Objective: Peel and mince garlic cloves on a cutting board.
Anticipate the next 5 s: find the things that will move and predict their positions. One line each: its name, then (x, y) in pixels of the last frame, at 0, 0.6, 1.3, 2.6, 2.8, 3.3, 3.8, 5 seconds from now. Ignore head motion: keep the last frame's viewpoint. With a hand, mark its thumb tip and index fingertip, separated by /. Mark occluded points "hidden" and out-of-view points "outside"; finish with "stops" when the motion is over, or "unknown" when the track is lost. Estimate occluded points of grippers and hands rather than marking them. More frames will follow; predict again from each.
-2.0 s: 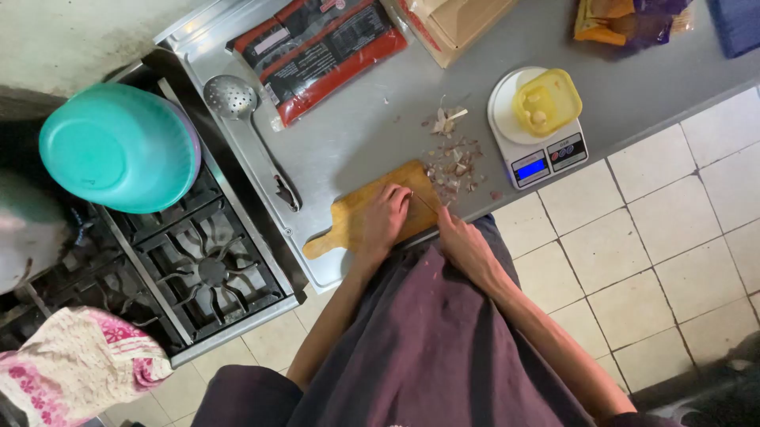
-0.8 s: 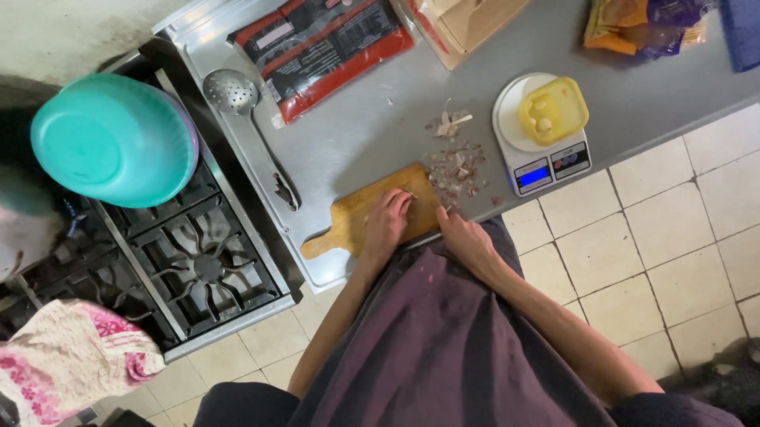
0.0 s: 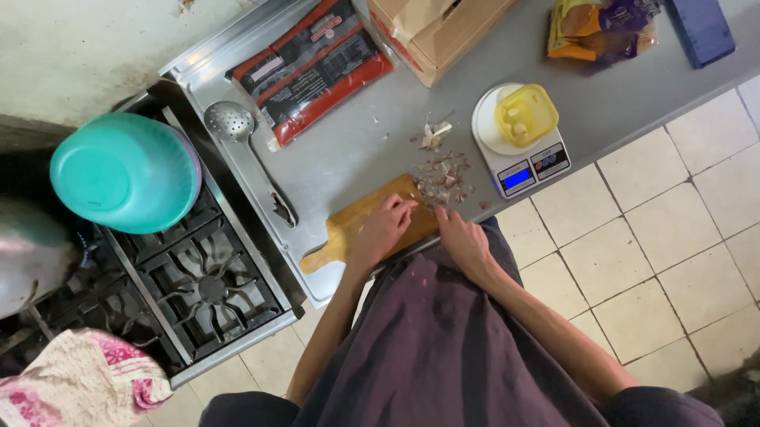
small knife with orange handle: (430, 203) (439, 208) (427, 193) (429, 195) (431, 191) (430, 197) (420, 190) (426, 180)
garlic clove: (411, 204) (422, 197) (422, 201) (423, 199) (426, 196) (426, 203) (412, 192) (412, 182)
left hand: (411, 216)/(414, 205) (415, 214)/(423, 189) (418, 201)/(423, 194) (425, 204)/(424, 197) (423, 207)/(427, 191) (418, 202)/(428, 195) (407, 193)/(415, 185) (404, 181)/(409, 171)
right hand: (445, 228)/(442, 216) (453, 224)/(453, 201) (423, 214)/(441, 210) (430, 204)/(432, 213) (432, 201)/(436, 208) (426, 209)/(443, 206) (420, 203)/(437, 202) (431, 195)/(445, 201)

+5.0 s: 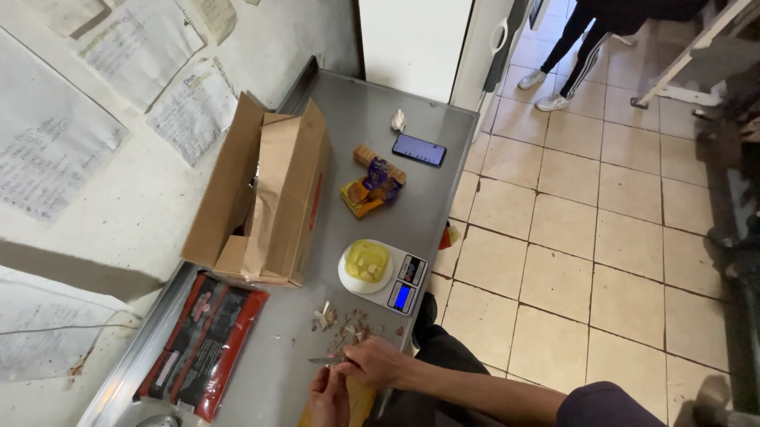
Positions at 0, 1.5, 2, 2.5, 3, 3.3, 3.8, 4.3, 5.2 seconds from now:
small knife with orange handle: (329, 361) (334, 351) (336, 357) (341, 353) (359, 324) (364, 324) (340, 327) (342, 340) (342, 336)
garlic clove: (331, 368) (327, 370) (332, 372) (339, 364) (360, 336) (363, 334) (341, 337) (335, 350) (340, 345)
left hand: (334, 370)/(333, 359) (328, 374)/(320, 357) (334, 380)/(331, 365) (343, 369)/(336, 357) (362, 340)/(355, 329) (365, 338)/(359, 328) (346, 341)/(339, 331) (341, 356)/(335, 344) (347, 349)/(340, 339)
right hand: (339, 369)/(356, 363) (336, 372)/(345, 356) (342, 382)/(351, 360) (350, 373)/(353, 352) (374, 341)/(377, 323) (376, 338)/(380, 323) (352, 342)/(367, 331) (338, 353)/(360, 345) (347, 343)/(362, 343)

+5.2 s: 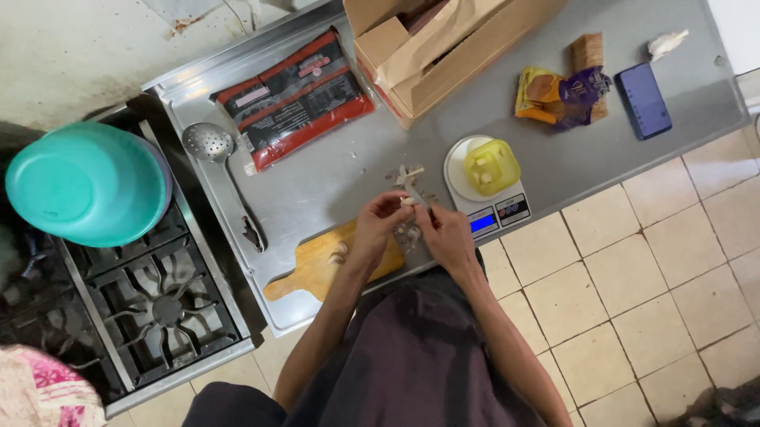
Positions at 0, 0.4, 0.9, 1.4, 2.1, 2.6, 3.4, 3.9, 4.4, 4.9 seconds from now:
right hand: (419, 208)/(427, 218) (425, 213)/(426, 220) (416, 218)/(439, 223) (416, 214)/(431, 222) (420, 208)/(440, 219) (420, 207)/(439, 220) (419, 206)/(443, 220) (418, 204)/(439, 217) (414, 204)/(436, 216) (415, 204)/(430, 215)

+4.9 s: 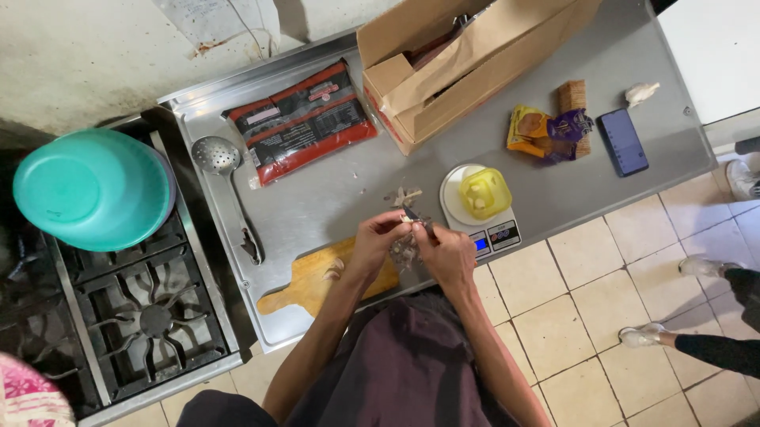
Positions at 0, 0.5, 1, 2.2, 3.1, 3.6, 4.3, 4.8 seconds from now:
garlic clove: (407, 219) (407, 218) (406, 220) (405, 217) (407, 228) (407, 230) (391, 220) (394, 222)
left hand: (406, 227)/(407, 214) (407, 225)/(408, 211) (407, 227)/(408, 214) (406, 225)/(402, 216) (407, 236)/(406, 224) (405, 238)/(404, 226) (388, 222)/(390, 219) (392, 224)/(392, 221)
right hand: (414, 226)/(427, 237) (416, 225)/(427, 237) (413, 227)/(425, 233) (421, 226)/(424, 241) (412, 233)/(419, 237) (412, 232)/(417, 238) (419, 231)/(433, 236) (429, 229)/(438, 228)

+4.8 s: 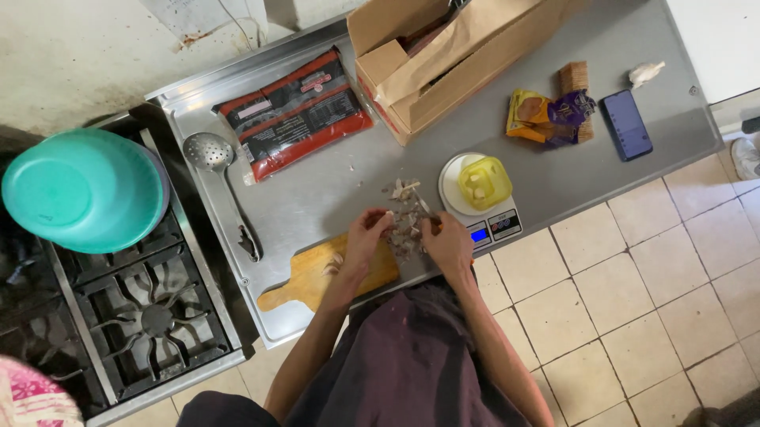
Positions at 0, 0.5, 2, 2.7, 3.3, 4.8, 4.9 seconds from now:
garlic clove: (389, 213) hidden (407, 219) stops
left hand: (388, 216)/(388, 212) (404, 235)/(415, 211) (403, 223)/(411, 212) (402, 220)/(410, 212) (404, 220)/(412, 212) (405, 224)/(406, 211) (405, 224)/(406, 212)
right hand: (425, 220)/(434, 218) (425, 224)/(433, 221) (411, 225)/(419, 229) (412, 225)/(423, 231) (412, 222)/(421, 228) (414, 222)/(424, 233) (414, 222)/(426, 233)

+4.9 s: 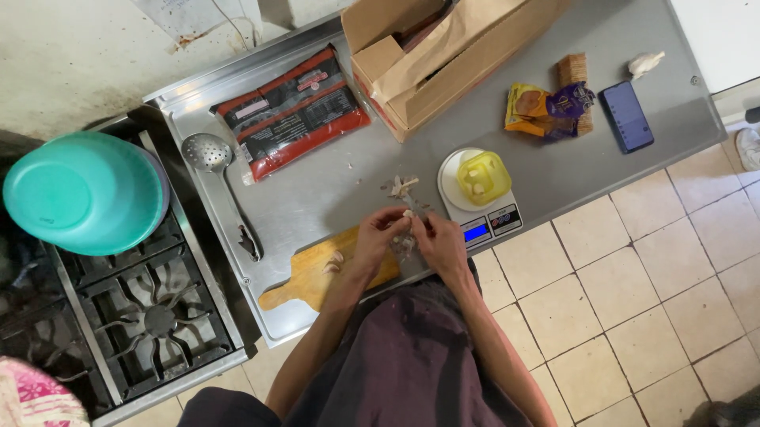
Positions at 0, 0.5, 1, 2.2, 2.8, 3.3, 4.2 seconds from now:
small knife with orange handle: (417, 212) (418, 210) (415, 209) (434, 204) (416, 210) (416, 213) hidden
garlic clove: (407, 213) (408, 211) (401, 205) (402, 208) (403, 207) (403, 210) (485, 173)
left hand: (405, 221)/(406, 209) (407, 220)/(407, 208) (399, 212)/(405, 206) (403, 207)/(405, 209) (402, 207)/(410, 203) (405, 211)/(414, 210) (481, 179)/(488, 165)
right hand: (414, 219)/(426, 230) (416, 216)/(420, 226) (421, 214)/(423, 231) (423, 215)/(428, 209) (409, 224)/(425, 224) (411, 226)/(428, 229) (429, 242)/(432, 231)

